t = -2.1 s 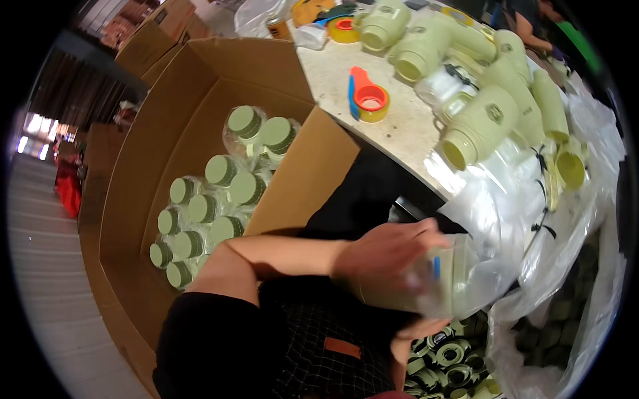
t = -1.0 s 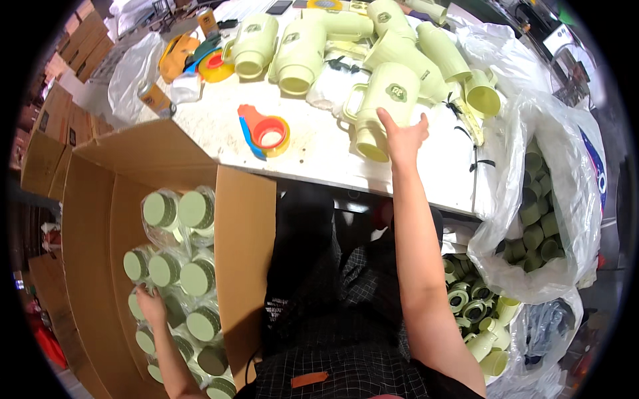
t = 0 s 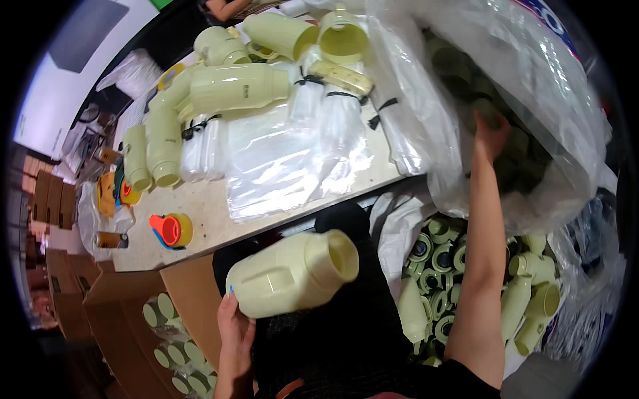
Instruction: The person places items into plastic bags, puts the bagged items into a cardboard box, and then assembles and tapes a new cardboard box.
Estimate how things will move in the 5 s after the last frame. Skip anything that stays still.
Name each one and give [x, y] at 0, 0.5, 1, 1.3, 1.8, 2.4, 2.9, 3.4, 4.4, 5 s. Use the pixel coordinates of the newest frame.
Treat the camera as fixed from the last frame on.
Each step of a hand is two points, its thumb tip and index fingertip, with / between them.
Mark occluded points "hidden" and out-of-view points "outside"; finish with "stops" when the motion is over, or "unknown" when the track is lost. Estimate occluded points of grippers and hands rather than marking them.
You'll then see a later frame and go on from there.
pale green thermos jug body: [290, 274] [275, 307] [296, 308] [312, 301] [319, 302] [327, 306] [333, 304] [322, 308] [322, 308] [217, 312]
green thermos cup cap: [485, 112] [324, 313] [308, 327] [299, 334] [287, 343] hidden hidden [283, 334] [283, 334] [179, 289]
green thermos base ring: hidden hidden hidden [440, 303] [348, 267] [353, 281] [361, 283] [359, 287] [359, 287] hidden
clear plastic bag: [280, 170] [280, 170] [280, 170] [280, 170] [280, 170] [280, 170] [280, 170] [280, 171] [309, 215] [177, 317]
left hand: [231, 293]/[241, 280] [225, 297]/[238, 285] [273, 311]/[261, 297] [299, 338]/[272, 291] [282, 322]/[289, 297] [306, 343]/[302, 317] [292, 328]/[289, 308] [293, 180]/[292, 181] [299, 240]/[290, 233] [241, 352]/[223, 343]
right hand: [477, 110]/[497, 114] [334, 349]/[316, 304] [388, 300]/[391, 289] [433, 306]/[443, 303] [354, 310]/[349, 276] [339, 317]/[339, 284] [351, 294]/[346, 265] [340, 236]/[333, 229] [409, 211]/[407, 206] [282, 353]/[265, 323]

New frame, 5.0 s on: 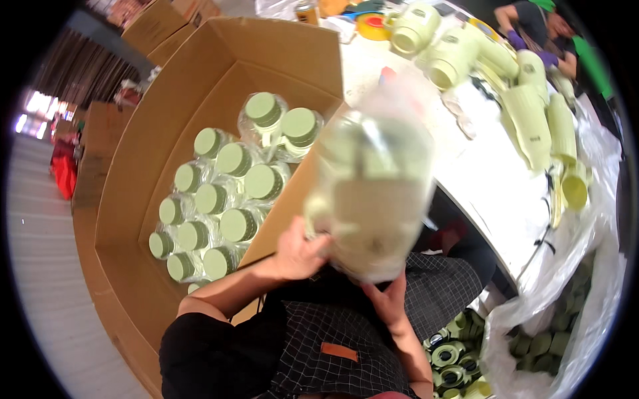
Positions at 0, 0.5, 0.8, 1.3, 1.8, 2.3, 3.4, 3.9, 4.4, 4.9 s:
pale green thermos jug body: [371, 199] [220, 125] [221, 114] [221, 114] [221, 114] [221, 114] hidden hidden hidden hidden
green thermos cup cap: [374, 145] [215, 113] [218, 104] [218, 104] [218, 104] [218, 104] hidden hidden hidden hidden
clear plastic bag: [374, 170] [221, 127] [220, 119] [220, 119] [220, 119] [220, 119] hidden hidden hidden hidden
cardboard box of thermoses: [220, 175] [220, 175] [230, 174] [227, 178] [176, 196] [156, 213] [190, 235] [175, 213] [176, 198] [194, 208]
left hand: [322, 241]/[329, 221] [229, 138]/[223, 133] [321, 210]/[334, 194] [317, 256]/[313, 248] [273, 93]/[270, 87] [248, 290]/[246, 283] [160, 260]/[155, 255] [220, 190]/[208, 187] [236, 185]/[223, 184] [175, 229]/[160, 231]
right hand: [359, 283]/[378, 249] [345, 263]/[346, 235] [416, 281]/[420, 270] [424, 302]/[423, 296] [434, 243]/[432, 237] [273, 106]/[273, 84] [157, 237]/[141, 221] [257, 249]/[243, 241] [274, 210]/[283, 186] [248, 238]/[225, 208]

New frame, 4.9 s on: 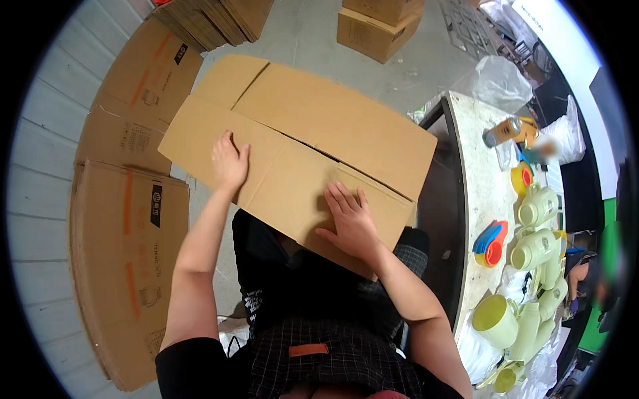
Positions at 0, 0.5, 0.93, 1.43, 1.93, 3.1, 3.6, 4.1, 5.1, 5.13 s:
cardboard box of thermoses: [300, 160] [286, 154] [204, 87] [202, 18] hidden outside outside stops
empty cardboard box: hidden hidden hidden hidden hidden [115, 257] [115, 257] [115, 257] [126, 300] [127, 299]
left hand: [249, 145]/[231, 131] [199, 91]/[190, 106] [134, 37]/[127, 57] outside/[142, 3] unknown
right hand: [322, 233]/[330, 192] [411, 187]/[393, 191] [362, 169]/[343, 170] [334, 73]/[321, 81] outside outside [230, 14]/[230, 25] [135, 137]/[141, 139] [120, 241]/[130, 249] [123, 240]/[132, 248]

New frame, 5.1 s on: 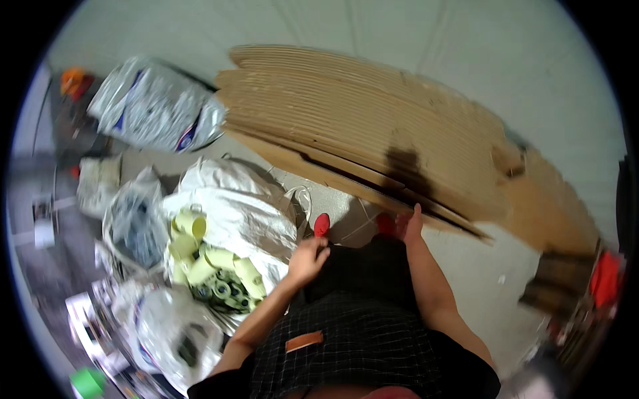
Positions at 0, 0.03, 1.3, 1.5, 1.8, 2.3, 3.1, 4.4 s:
empty cardboard box: [349, 185] [350, 185] outside outside outside outside outside outside
left hand: [327, 251]/[323, 242] [323, 240]/[319, 231] [522, 314]/[536, 306] [483, 367]/[500, 354] outside outside outside [402, 397]/outside
right hand: [416, 203]/[402, 212] [414, 208]/[402, 215] outside outside outside outside outside outside

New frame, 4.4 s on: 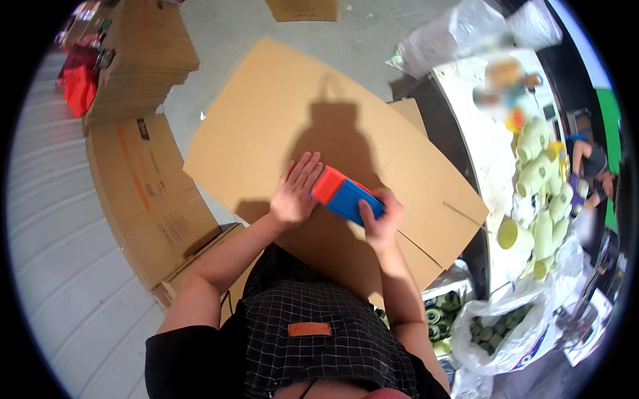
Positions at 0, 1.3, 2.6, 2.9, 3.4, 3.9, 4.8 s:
empty cardboard box: [334, 180] [343, 186] [355, 233] [316, 222] [364, 202] [404, 155] [404, 150]
red and blue tape dispenser: [346, 196] [372, 203] [499, 185] stops
left hand: [317, 194]/[320, 165] [233, 92]/[215, 87] [162, 165]/[164, 161] [133, 238]/[140, 222] [328, 215]/[318, 187] [361, 167]/[364, 156] [371, 197]/[376, 182]
right hand: [370, 202]/[379, 202] [360, 235]/[365, 200] [436, 243]/[448, 245] [412, 267]/[435, 267] [364, 286]/[371, 282] [378, 292]/[379, 289] outside/[556, 394]

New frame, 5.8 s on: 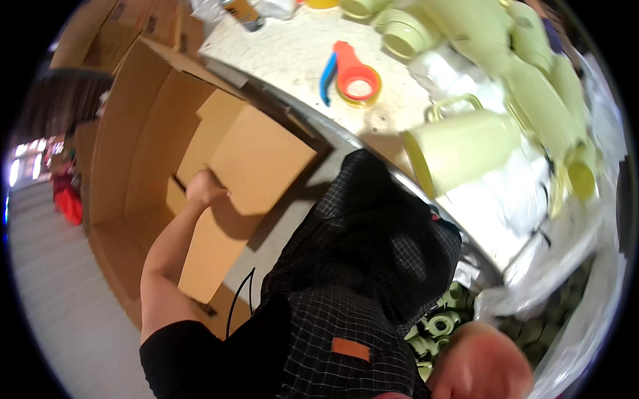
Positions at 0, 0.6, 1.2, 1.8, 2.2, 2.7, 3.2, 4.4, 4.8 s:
empty cardboard box: [195, 180] [193, 197] [417, 292] stops
pale green thermos jug body: [461, 150] [461, 150] [381, 289] [433, 212] [523, 265] [503, 270] [462, 212] [379, 245] [383, 264]
large plastic sack of caps: [554, 309] [554, 309] [554, 309] [558, 302] [573, 333] [554, 348] stops
green thermos cup cap: hidden hidden hidden hidden hidden [527, 336] [502, 327] [331, 291] hidden
left hand: [230, 195]/[211, 172] [269, 183]/[252, 169] [368, 321]/[398, 311] [439, 198]/[439, 177] [543, 261]/[539, 254] [521, 271]/[519, 262] [460, 206]/[465, 197] [371, 284]/[401, 248] [366, 285]/[391, 245]
right hand: [451, 383]/[470, 397] [417, 219]/[453, 213] [427, 275]/[425, 262] [532, 379]/[529, 382] unknown

